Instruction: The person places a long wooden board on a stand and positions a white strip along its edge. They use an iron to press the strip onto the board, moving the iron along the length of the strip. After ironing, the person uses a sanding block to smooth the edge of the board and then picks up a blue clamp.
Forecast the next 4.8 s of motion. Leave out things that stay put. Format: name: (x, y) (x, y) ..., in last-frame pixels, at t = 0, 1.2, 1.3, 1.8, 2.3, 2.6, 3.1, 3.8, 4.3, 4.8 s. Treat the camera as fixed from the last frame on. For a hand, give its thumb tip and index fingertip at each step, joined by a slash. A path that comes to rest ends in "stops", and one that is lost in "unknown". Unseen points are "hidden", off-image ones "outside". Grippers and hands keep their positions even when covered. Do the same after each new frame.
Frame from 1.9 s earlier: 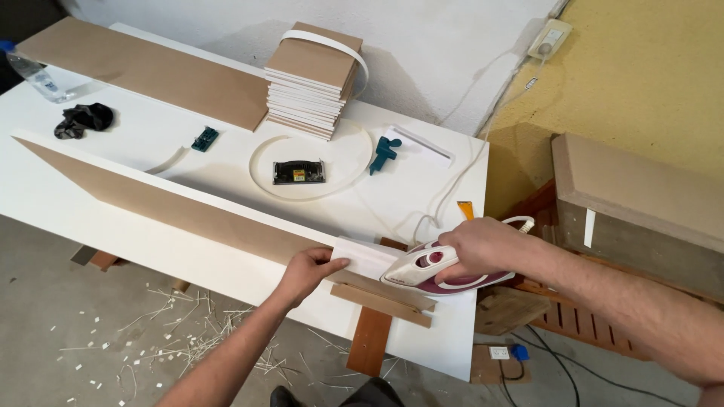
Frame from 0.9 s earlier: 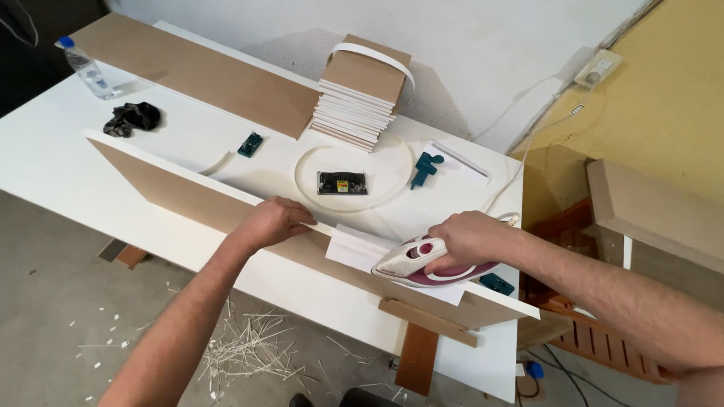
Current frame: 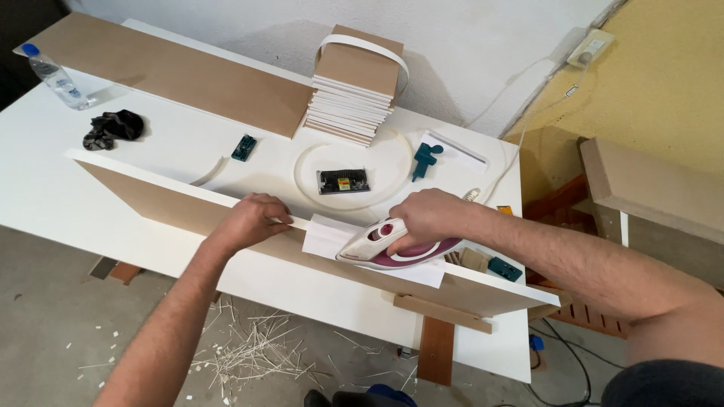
white and purple clothes iron: (398, 245) (346, 228) (337, 227) (294, 215) (255, 205) (229, 195) (190, 178) (148, 165) (127, 159) (131, 143)
white sheet of paper: (368, 253) (333, 241) (324, 240) (283, 231) (243, 221) (218, 212) (176, 197) (135, 184) (118, 180) (170, 180)
left hand: (288, 230)/(288, 225) (269, 228)/(269, 223) (257, 225)/(255, 220) (213, 212)/(210, 208) (174, 200)/(174, 195) (151, 191)/(150, 186) (121, 177)/(117, 171) (97, 171)/(94, 162) (79, 165)/(81, 145) (94, 169)/(103, 157)
right hand: (389, 254)/(403, 227) (336, 236)/(353, 214) (326, 233)/(345, 213) (284, 224)/(305, 205) (244, 211)/(267, 192) (220, 201)/(245, 183) (173, 185)/(204, 167) (126, 167)/(157, 150) (98, 162)/(135, 145) (101, 147)/(136, 128)

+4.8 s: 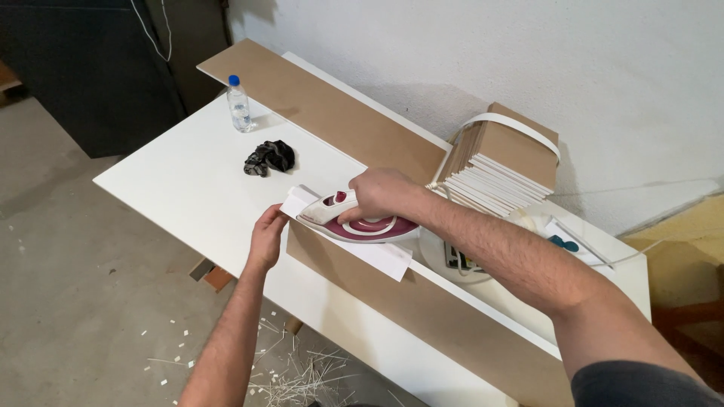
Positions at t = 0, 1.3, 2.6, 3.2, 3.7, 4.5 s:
white and purple clothes iron: (359, 218) (359, 219) (323, 199) (311, 190) (305, 193) (307, 199)
white sheet of paper: (345, 240) (346, 245) (315, 224) (303, 218) stops
left hand: (286, 217)/(293, 205) (283, 210)/(284, 221) (316, 222)/(270, 194) (308, 220)/(269, 196) (299, 225)/(267, 203) (258, 227)/(277, 210)
right hand: (339, 220)/(361, 202) (341, 219)/(363, 204) (300, 196)/(324, 179) (287, 186)/(309, 169) (278, 192)/(303, 172) (280, 199)/(304, 177)

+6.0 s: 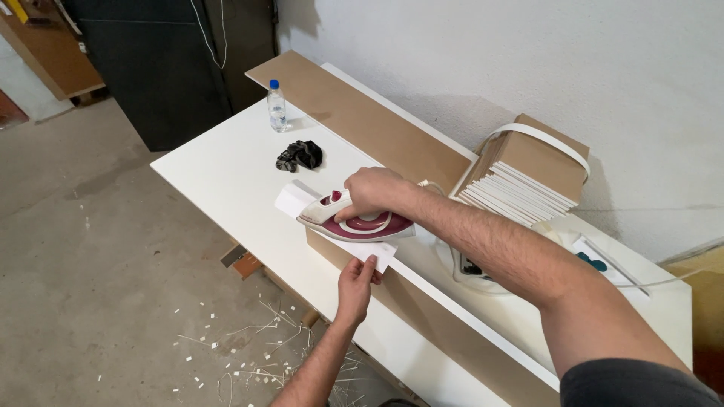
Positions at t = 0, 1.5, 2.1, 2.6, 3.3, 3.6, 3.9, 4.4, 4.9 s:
white and purple clothes iron: (356, 219) (478, 286) (516, 313) (544, 343) (578, 389) (591, 398) outside outside outside
white sheet of paper: (336, 231) (439, 291) (475, 315) (498, 341) (507, 368) (514, 371) (535, 386) outside outside
left hand: (373, 257)/(375, 268) (481, 320)/(482, 337) (517, 349)/(514, 371) (547, 380)/(544, 401) outside outside outside outside outside
right hand: (336, 219)/(356, 201) (460, 294)/(468, 263) (498, 321)/(511, 292) (527, 348)/(541, 319) (566, 397)/(566, 359) outside/(583, 367) outside/(607, 385) outside outside

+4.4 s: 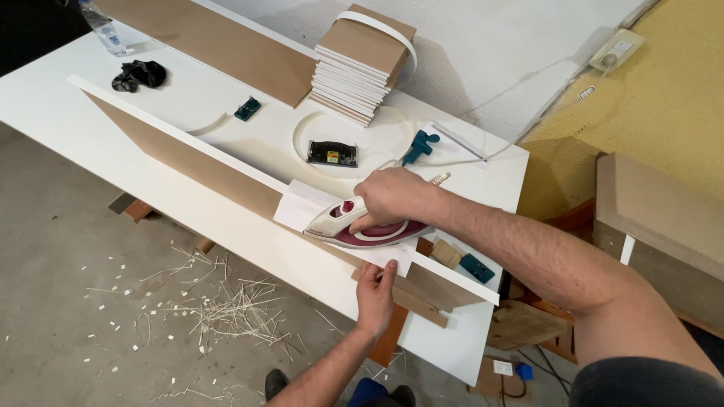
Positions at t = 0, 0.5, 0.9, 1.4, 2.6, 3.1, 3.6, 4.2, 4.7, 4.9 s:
white and purple clothes iron: (366, 225) (403, 242) (431, 256) (465, 271) (488, 284) (481, 274) (479, 274) (444, 258) (375, 226) (344, 211)
white sheet of paper: (344, 233) (373, 247) (399, 261) (427, 272) (448, 287) (465, 286) (466, 288) (428, 274) (372, 246) (344, 231)
left hand: (388, 265)/(391, 278) (421, 282)/(420, 298) (450, 295)/(446, 316) (478, 308)/(468, 332) (500, 323)/(493, 345) (495, 328)/(495, 336) (375, 231)/(387, 254) (361, 231)/(362, 243) (305, 207)/(309, 220) (279, 192)/(284, 205)
right hand: (353, 231)/(366, 204) (391, 250)/(400, 222) (416, 268)/(439, 239) (450, 281)/(473, 253) (478, 296)/(499, 269) (469, 287)/(491, 260) (474, 287)/(483, 260) (433, 267)/(447, 242) (364, 234)/(378, 211) (332, 218)/(347, 196)

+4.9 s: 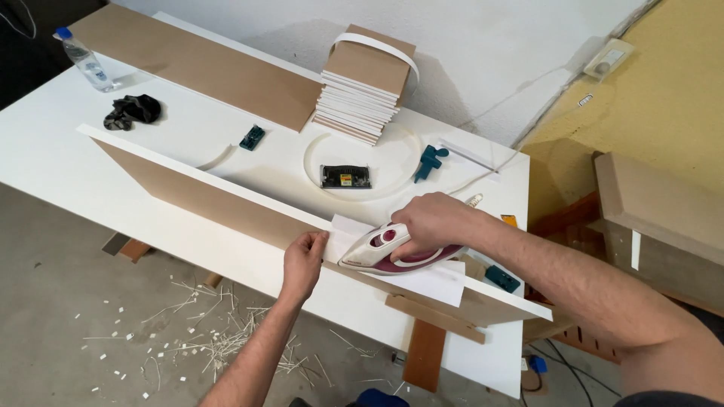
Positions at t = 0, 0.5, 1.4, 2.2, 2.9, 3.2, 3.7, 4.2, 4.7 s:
white and purple clothes iron: (402, 250) (316, 220) (153, 156) (81, 123) (77, 121) (90, 127) (168, 159) (238, 191) (324, 226)
white sheet of paper: (394, 266) (323, 242) (189, 190) (139, 168) (99, 154) (112, 160) (181, 187) (248, 213) (321, 246)
left hand: (324, 233)/(329, 244) (247, 208)/(253, 219) (115, 152)/(126, 163) (59, 126)/(70, 137) (134, 179)/(142, 195) (161, 182)/(162, 195) (232, 209)/(225, 228) (300, 237)/(297, 256) (376, 269)/(373, 290)
right hand: (393, 259)/(401, 233) (303, 229)/(315, 206) (134, 160)/(163, 145) (54, 124)/(91, 111) (42, 123)/(87, 107) (60, 131)/(100, 114) (142, 167)/(177, 146) (217, 202)/(242, 176) (306, 240)/(326, 210)

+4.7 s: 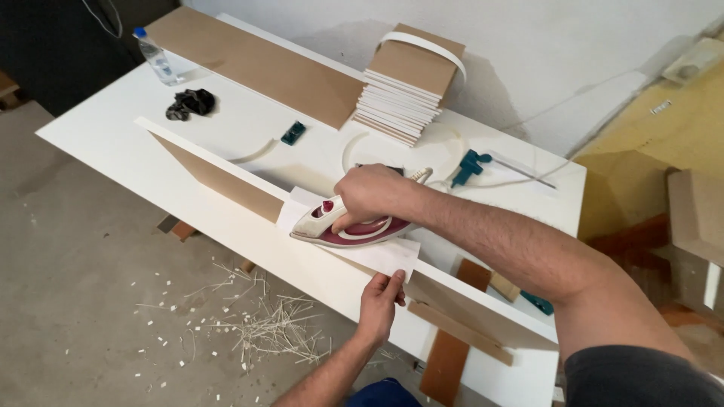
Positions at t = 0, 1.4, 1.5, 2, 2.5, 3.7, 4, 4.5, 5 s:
white and purple clothes iron: (351, 222) (562, 332) (571, 339) (601, 346) (698, 258) (548, 218) (566, 221) (528, 217) (550, 226)
white sheet of paper: (347, 242) (526, 336) (534, 341) (554, 347) (591, 336) (514, 211) (499, 201) (496, 203) (515, 180)
left hand: (400, 271)/(396, 292) (599, 385)/outside (608, 391)/outside (628, 399)/outside (626, 369)/(605, 374) (506, 223)/(503, 230) (482, 223)/(476, 226) (477, 220)/(474, 222) (502, 200)/(497, 202)
right hand: (331, 234)/(354, 205) (547, 347)/(566, 312) (558, 353)/(573, 317) (588, 363)/(605, 327) (717, 269)/(711, 264) (540, 233)/(554, 239) (557, 230)/(566, 235) (522, 232)/(534, 241) (539, 231)/(546, 243)

